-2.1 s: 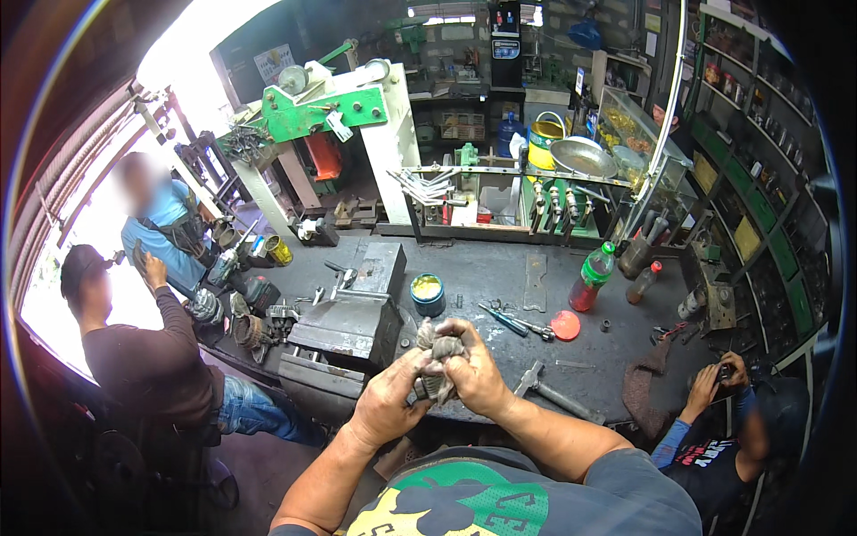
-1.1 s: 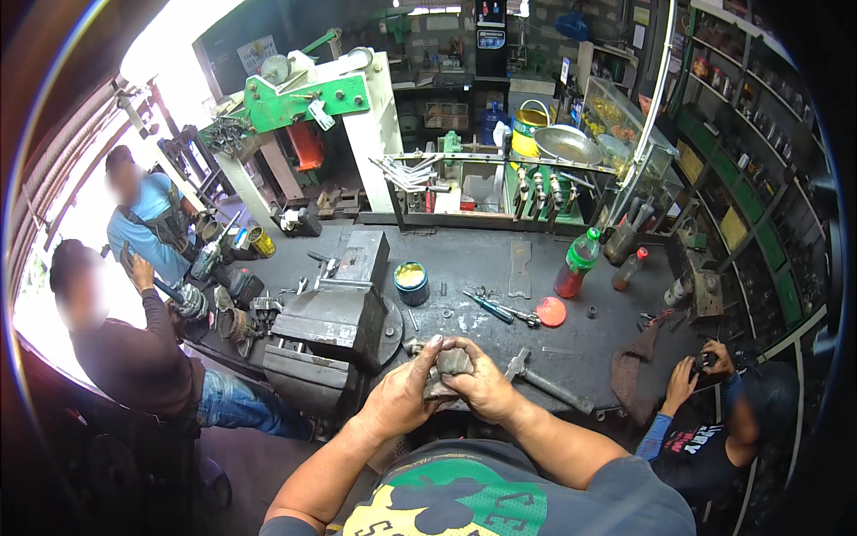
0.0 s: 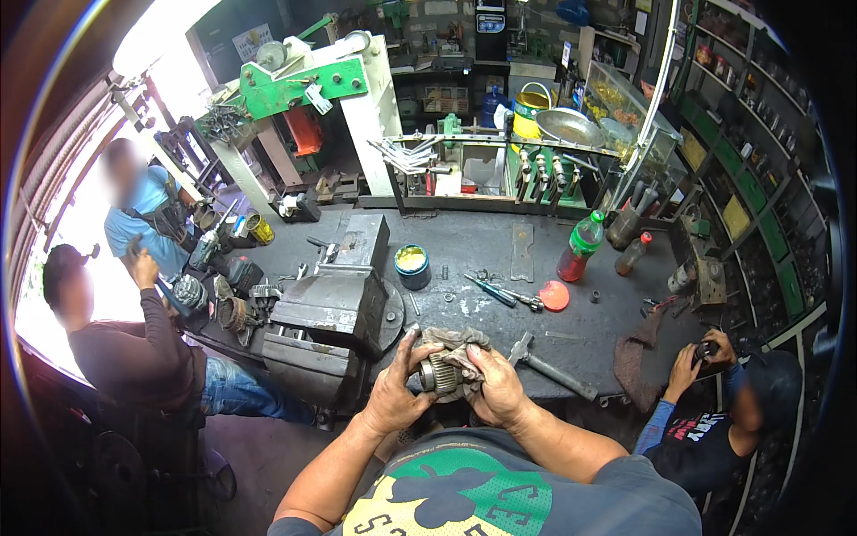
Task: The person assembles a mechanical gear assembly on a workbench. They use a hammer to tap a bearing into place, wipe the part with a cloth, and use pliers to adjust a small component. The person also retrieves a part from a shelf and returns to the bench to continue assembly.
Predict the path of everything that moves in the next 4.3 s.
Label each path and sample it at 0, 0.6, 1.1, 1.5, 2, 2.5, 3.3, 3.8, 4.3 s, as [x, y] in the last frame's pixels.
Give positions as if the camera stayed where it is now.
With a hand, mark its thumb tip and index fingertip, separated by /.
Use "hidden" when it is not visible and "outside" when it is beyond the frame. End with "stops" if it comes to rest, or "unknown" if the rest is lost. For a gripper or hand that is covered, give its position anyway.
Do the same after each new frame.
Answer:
toothed metal clutch gear: [439, 373] [441, 374] [424, 380] [421, 383] [417, 377] [433, 385] [423, 382] [443, 366] [439, 363]
dirty grey rag: [462, 351] [460, 357] [480, 341] [450, 367] [447, 370] [447, 342] [489, 331] stops
left hand: [436, 394]/[412, 326] [449, 402]/[435, 347] [448, 394]/[435, 366] [441, 399]/[431, 366] [442, 398]/[428, 359] [452, 406]/[435, 365] [456, 405]/[423, 350] [436, 391]/[428, 355] [445, 396]/[429, 346]
right hand: [471, 345]/[442, 339] [453, 375]/[465, 343] [495, 319]/[473, 321] [442, 371]/[425, 352] [438, 383]/[421, 347] [441, 336]/[434, 336] [456, 356]/[452, 343] [450, 376]/[444, 350] [448, 368]/[443, 345]

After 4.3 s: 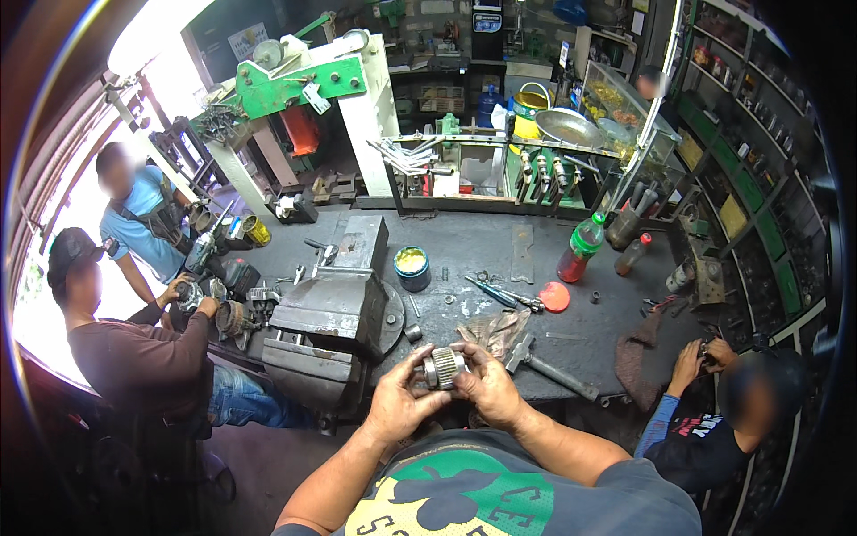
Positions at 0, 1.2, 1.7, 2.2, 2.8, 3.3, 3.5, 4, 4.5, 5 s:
toothed metal clutch gear: [443, 367] [440, 368] [447, 358] [432, 358] [429, 346] [442, 346] [465, 350] [557, 362] [572, 383] [561, 403]
dirty grey rag: [493, 332] [480, 333] [450, 344] [482, 333] [482, 333] [482, 333] [482, 333] hidden hidden hidden
steel splined shaft: [524, 300] [524, 300] [524, 300] [524, 300] [537, 310] [486, 345] [496, 354] [579, 390] [579, 411] [558, 429]
left hand: [450, 400]/[433, 349] [452, 385]/[429, 352] [462, 371]/[451, 335] [442, 371]/[431, 346] [437, 363]/[424, 333] [447, 363]/[437, 329] [464, 361]/[465, 337] [558, 362]/[566, 360] [586, 394]/[592, 392] [570, 404]/[577, 401]
right hand: [453, 372]/[447, 348] [482, 343]/[481, 322] [461, 341]/[450, 328] [530, 328]/[542, 299] [530, 323]/[529, 305] [503, 359]/[503, 327] [502, 372]/[504, 339] [571, 398]/[585, 386] [566, 416]/[593, 404] [542, 432]/[575, 423]

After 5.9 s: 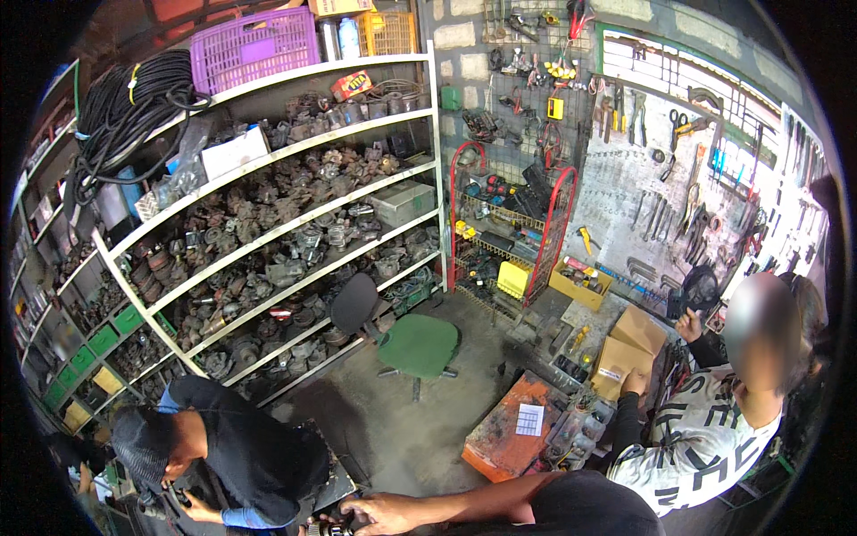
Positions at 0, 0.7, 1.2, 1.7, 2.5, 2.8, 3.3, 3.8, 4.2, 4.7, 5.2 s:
toothed metal clutch gear: [325, 528] [319, 393] [339, 291] [382, 262] [389, 249] [387, 254] [390, 265] [387, 344] [423, 443] outside hidden
steel splined shaft: hidden hidden [354, 291] [393, 261] hidden hidden hidden [389, 327] [406, 427] outside hidden
left hand: [299, 524]/[314, 524] [305, 386]/[310, 393] [324, 291]/[333, 289] [372, 252]/[378, 249] [379, 243]/[388, 241] [379, 249]/[387, 247] [382, 259]/[390, 257] [375, 359]/[373, 352] [432, 465]/[417, 460] outside unknown
right hand: [357, 534]/[341, 509] [387, 371]/[392, 363] [356, 295]/[352, 282] [395, 273]/[384, 270] [403, 257]/[386, 256] [404, 259]/[386, 260] [408, 271]/[389, 274] [398, 328]/[380, 331] [419, 420]/[401, 435] [366, 506]/[346, 527] outside

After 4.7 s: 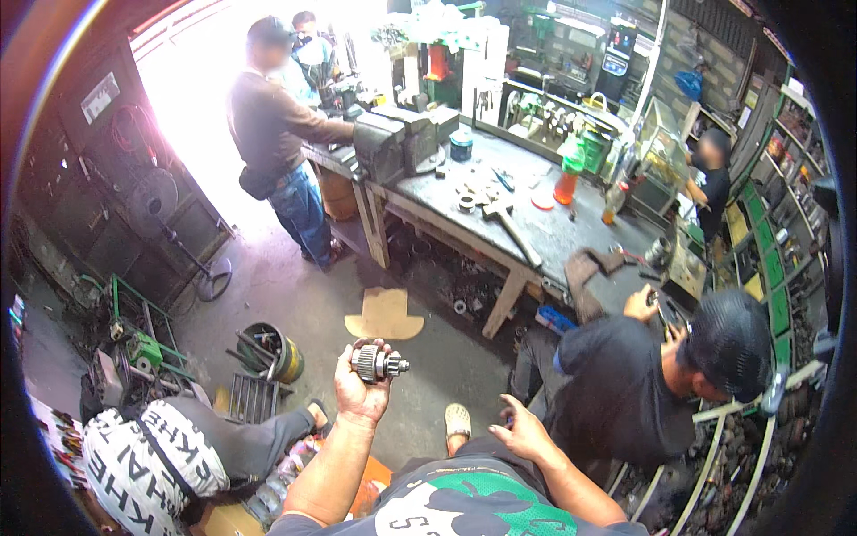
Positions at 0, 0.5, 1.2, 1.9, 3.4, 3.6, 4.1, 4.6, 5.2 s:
toothed metal clutch gear: [370, 363] [363, 187] [388, 123] [400, 126] stops
steel splined shaft: [396, 364] [380, 192] [391, 152] [400, 123] [404, 121] [401, 124] [401, 124] [403, 124] [396, 121]
steel vise handle: hidden hidden hidden hidden [329, 162] [350, 158] [367, 223] [366, 202] [339, 134]
left hand: [345, 348]/[362, 342] [342, 169]/[355, 167] [388, 109]/[393, 116] [371, 111]/[374, 106] [325, 162]/[327, 148] [353, 165]/[366, 156] [366, 234]/[371, 229] [363, 197]/[357, 192] [318, 110]/[324, 115]
right hand: [489, 429]/[502, 396] [460, 298]/[471, 276] [453, 224]/[465, 213] [387, 135]/[410, 117] stops

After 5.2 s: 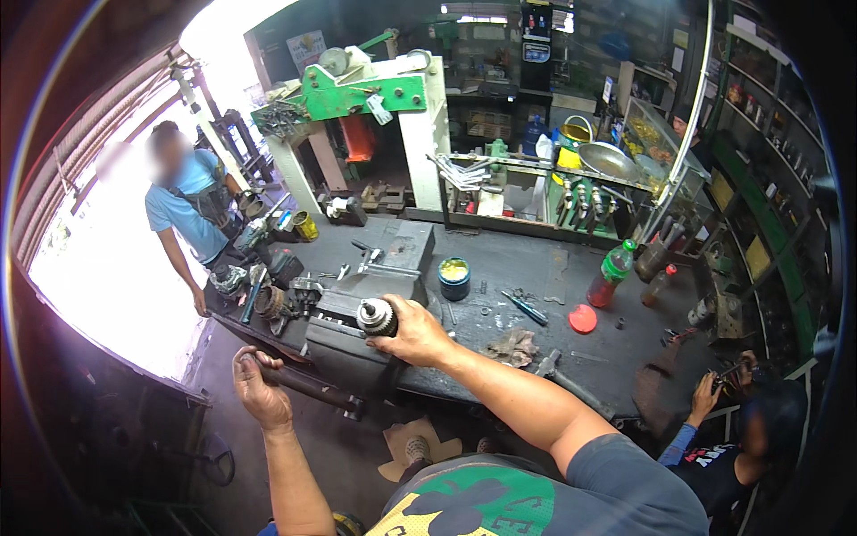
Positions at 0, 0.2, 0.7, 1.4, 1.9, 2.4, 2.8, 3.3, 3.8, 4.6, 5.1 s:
toothed metal clutch gear: [375, 316] [372, 317] [379, 324] [379, 334] [385, 329] [387, 325] [387, 321] [381, 323] [384, 327] [386, 325] [380, 319]
steel splined shaft: [370, 310] [364, 311] [375, 318] [377, 332] [384, 324] [381, 321] [379, 319] [376, 316] [381, 320] hidden hidden
steel vise handle: [300, 383] [316, 391] [324, 398] hidden hidden hidden hidden hidden hidden hidden hidden
small dark pinion gear: [518, 292] [518, 292] [518, 292] [487, 286] [485, 264] [366, 298] [378, 304] [492, 291] [486, 299] [376, 308] hidden
left hand: [244, 358]/[258, 355] [276, 359]/[278, 363] [315, 391]/[331, 389] [405, 351]/[359, 316] [407, 344]/[367, 312] [405, 344]/[369, 304] [402, 343]/[367, 300] [396, 345]/[358, 304] [394, 347]/[359, 310] [396, 345]/[364, 305] [375, 311]/[367, 296]
right hand: [370, 344]/[385, 296] [367, 342]/[380, 296] [373, 351]/[389, 301] [480, 295]/[491, 282] [477, 275]/[479, 262] [377, 312]/[367, 289] [380, 316]/[379, 296] [485, 300]/[488, 289] [478, 307]/[481, 301] [384, 313]/[380, 296] [400, 302]/[393, 275]

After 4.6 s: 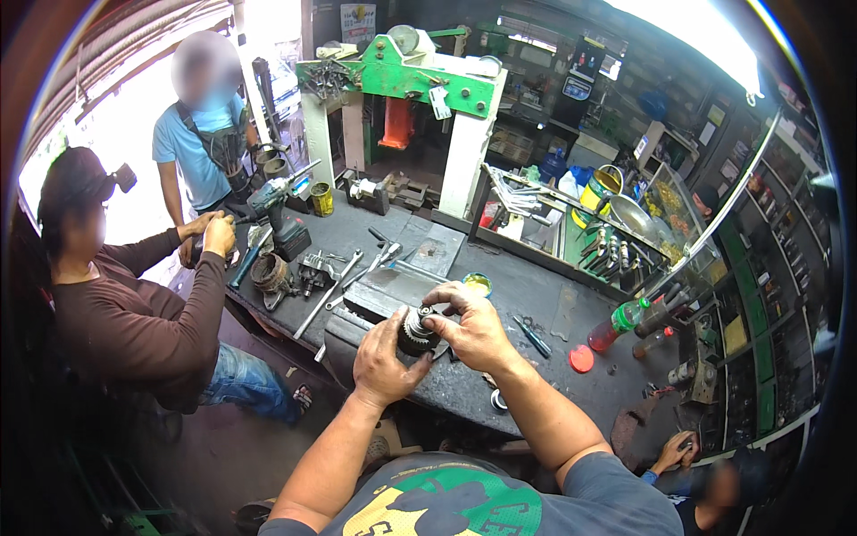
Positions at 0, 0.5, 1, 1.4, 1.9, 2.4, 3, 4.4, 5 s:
toothed metal clutch gear: [419, 331] [422, 325] [414, 328] [412, 327] [416, 329] [424, 331] [423, 329] [417, 332] [397, 324]
steel splined shaft: hidden hidden [402, 315] [402, 317] [402, 320] [419, 322] hidden [411, 313] hidden
small coil spring: hidden hidden hidden hidden [490, 306] [503, 299] [423, 310] [429, 311] hidden
left hand: [424, 353]/[400, 306] [420, 316]/[412, 298] [409, 320]/[404, 305] [408, 322]/[406, 305] [412, 324]/[408, 308] [427, 326]/[423, 311] [435, 321]/[426, 305] [415, 313]/[413, 305] [390, 307]/[388, 298]
right hand: [427, 321]/[425, 301] [443, 312]/[441, 282] [511, 373]/[518, 350] [506, 360]/[506, 349] [483, 312]/[485, 308] [496, 295]/[497, 293] [426, 305]/[419, 302] [426, 322]/[416, 306] [486, 403]/[484, 389]

